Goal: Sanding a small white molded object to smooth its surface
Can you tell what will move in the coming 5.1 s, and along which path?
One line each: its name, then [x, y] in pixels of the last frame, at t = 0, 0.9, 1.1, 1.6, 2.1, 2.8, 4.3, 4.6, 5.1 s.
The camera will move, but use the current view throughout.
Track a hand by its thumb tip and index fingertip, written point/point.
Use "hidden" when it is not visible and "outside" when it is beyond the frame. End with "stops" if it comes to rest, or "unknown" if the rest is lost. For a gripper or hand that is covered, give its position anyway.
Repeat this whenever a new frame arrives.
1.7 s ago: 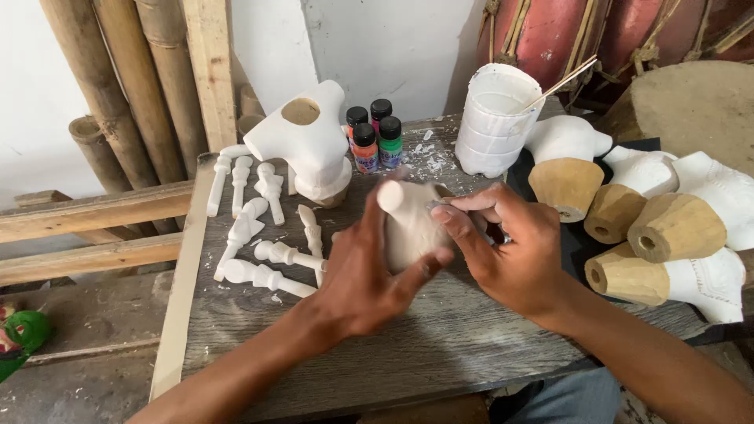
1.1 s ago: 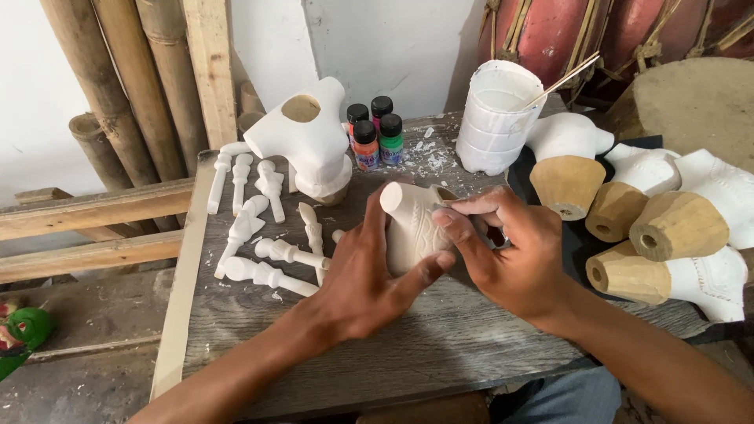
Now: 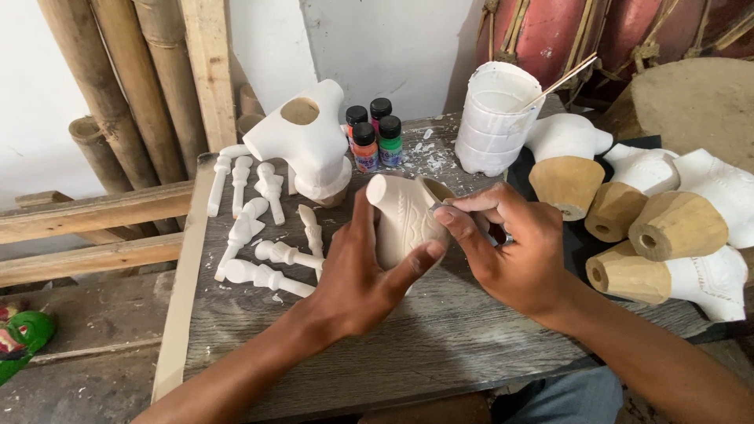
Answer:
small gray sandpaper piece: [441, 207] [439, 208] [439, 208] [439, 208] [441, 207] [441, 207] [456, 206] [454, 204] [449, 202]
left hand: [437, 245]/[396, 189] [444, 256]/[406, 204] [435, 248]/[392, 188] [436, 244]/[391, 203] [444, 258]/[404, 210] [434, 245]/[392, 199] [429, 245]/[416, 208] [430, 246]/[420, 209] [439, 261]/[398, 198]

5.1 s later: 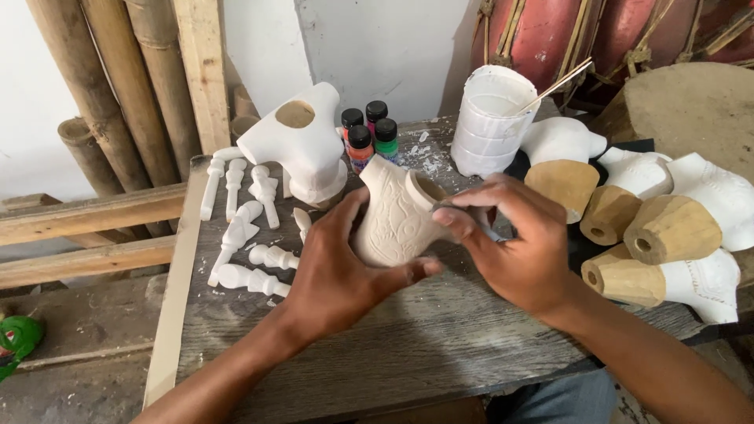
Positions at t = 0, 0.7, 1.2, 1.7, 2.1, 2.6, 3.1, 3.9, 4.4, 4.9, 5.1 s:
white carved puppet torso: [396, 217] [407, 228] [409, 235] [412, 236] [409, 232] [408, 235] [411, 238] [411, 236] [403, 225] [416, 239] [407, 233]
small gray sandpaper piece: [445, 206] [444, 209] [435, 211] [434, 213] [435, 212] [431, 215] [430, 215] [433, 215] [440, 206] [439, 216] [438, 217]
left hand: [436, 266]/[393, 202] [435, 262]/[403, 247] [439, 264]/[407, 243] [440, 268]/[407, 237] [438, 263]/[405, 235] [435, 270]/[410, 230] [441, 273]/[413, 220] [439, 269]/[410, 210] [429, 255]/[396, 203] [446, 277]/[399, 207] [436, 268]/[408, 223]

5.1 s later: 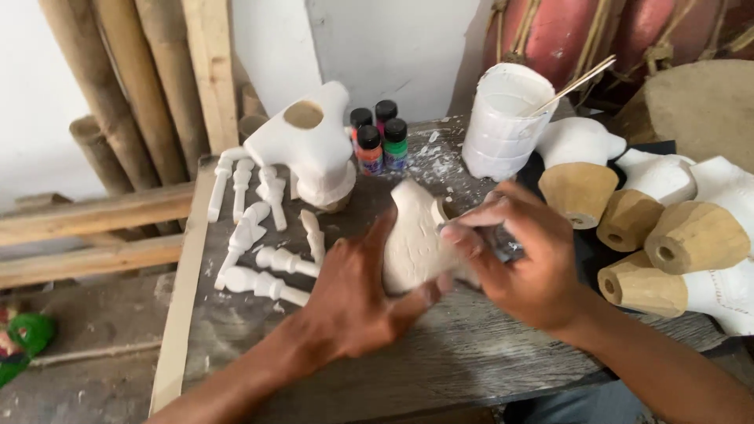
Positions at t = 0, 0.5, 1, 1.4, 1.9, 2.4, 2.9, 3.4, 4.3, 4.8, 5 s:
white carved puppet torso: [417, 241] [407, 229] [401, 224] [415, 240] [422, 231] [419, 228] [418, 225] [418, 227] [418, 230] [423, 234] [423, 235]
small gray sandpaper piece: [449, 225] [462, 217] [490, 201] [492, 232] [479, 242] [474, 242] [466, 238] [468, 237] [479, 205] stops
left hand: [446, 279]/[418, 230] [432, 262]/[405, 208] [429, 259]/[365, 189] [428, 263]/[402, 213] [411, 251]/[428, 224] [407, 247]/[425, 222] [392, 244]/[422, 220] [404, 245]/[424, 220] [395, 246]/[421, 224] [404, 257]/[427, 228] [405, 256]/[428, 228]
right hand: [449, 235]/[460, 230] [457, 223]/[472, 226] [503, 206]/[513, 203] [493, 238]/[512, 227] [508, 236]/[477, 230] [461, 242]/[476, 237] [461, 238]/[478, 236] [480, 229]/[472, 221] [491, 199]/[478, 198] stops

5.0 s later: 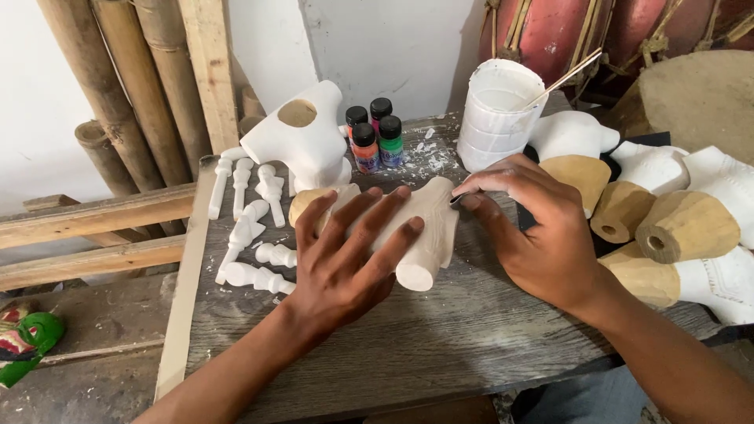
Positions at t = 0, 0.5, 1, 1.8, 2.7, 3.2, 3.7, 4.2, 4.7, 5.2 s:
white carved puppet torso: [410, 228] [413, 233] [407, 232] [398, 221] [395, 224] [378, 201] [392, 199] [393, 203] [393, 200] [399, 201]
small gray sandpaper piece: [459, 198] [453, 205] [455, 202] [453, 210] [470, 214] [464, 221] [428, 231] [409, 232] [397, 230] [395, 232]
left hand: [393, 249]/[415, 222] [395, 241]/[415, 220] [384, 246]/[409, 220] [374, 231]/[385, 201] [432, 264]/[377, 172] [397, 228]/[353, 170] [404, 226]/[365, 169] [403, 242]/[366, 161] [413, 254]/[368, 166] [409, 252]/[374, 170]
right hand: [469, 192]/[457, 193] [465, 196]/[454, 196] [465, 197]/[456, 197] [461, 203]/[461, 193] [490, 217]/[499, 201] [480, 223]/[504, 205] [452, 228]/[470, 211] [435, 225]/[425, 217] [413, 252]/[407, 228] [410, 257]/[406, 234]

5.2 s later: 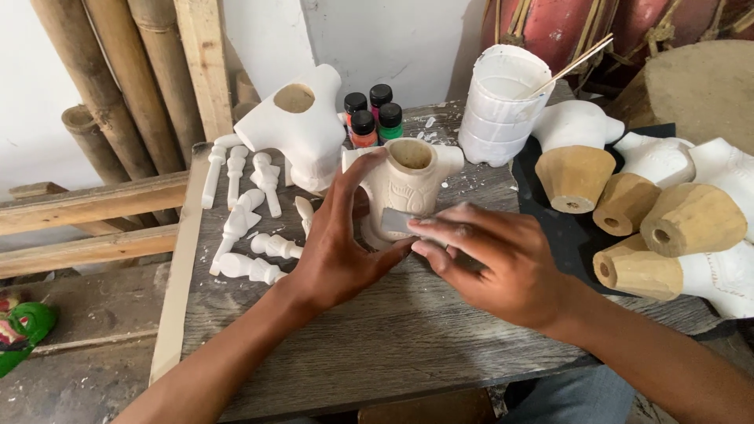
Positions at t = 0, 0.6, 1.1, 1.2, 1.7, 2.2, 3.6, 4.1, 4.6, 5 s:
small gray sandpaper piece: [399, 221] [406, 224] [415, 211] [413, 220] [431, 207] [416, 220] [424, 221] stops
left hand: [412, 243]/[377, 157] [414, 243]/[382, 160] [416, 245]/[380, 160] [414, 241]/[379, 158] [417, 246]/[384, 160] [416, 246]/[385, 160] [421, 250]/[390, 166] stops
right hand: [414, 248]/[411, 224] [417, 248]/[408, 230] [423, 224]/[420, 209] [424, 237]/[412, 232] [438, 235]/[426, 223] [428, 244]/[411, 243] [439, 232]/[444, 217] [434, 235]/[445, 219] [437, 238]/[444, 217] [440, 233]/[445, 220]

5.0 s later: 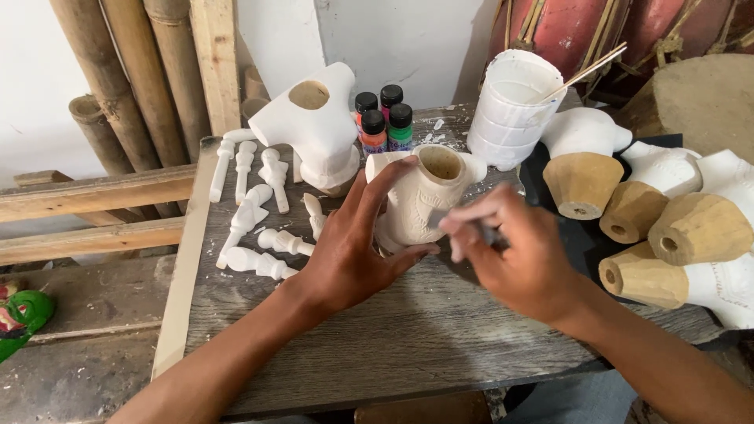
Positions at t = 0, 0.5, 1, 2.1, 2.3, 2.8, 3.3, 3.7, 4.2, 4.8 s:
small gray sandpaper piece: [438, 219] [453, 205] [433, 231] [426, 234] [435, 220] [427, 231] [440, 224] [431, 217] [470, 204] [450, 236]
left hand: [428, 254]/[405, 167] [431, 253]/[407, 168] [429, 251]/[404, 167] [427, 242]/[393, 160] [431, 245]/[395, 160] [436, 253]/[397, 158] [421, 230]/[392, 157] [414, 220]/[386, 154] [415, 221]/[388, 158] [430, 241]/[383, 161]
right hand: [451, 234]/[456, 221] [464, 217]/[475, 202] [442, 243]/[450, 228] [438, 246]/[444, 230] [444, 232]/[457, 220] [437, 238]/[444, 226] [441, 233]/[456, 225] [451, 216]/[456, 214] [467, 210]/[475, 203] [460, 225]/[449, 223]

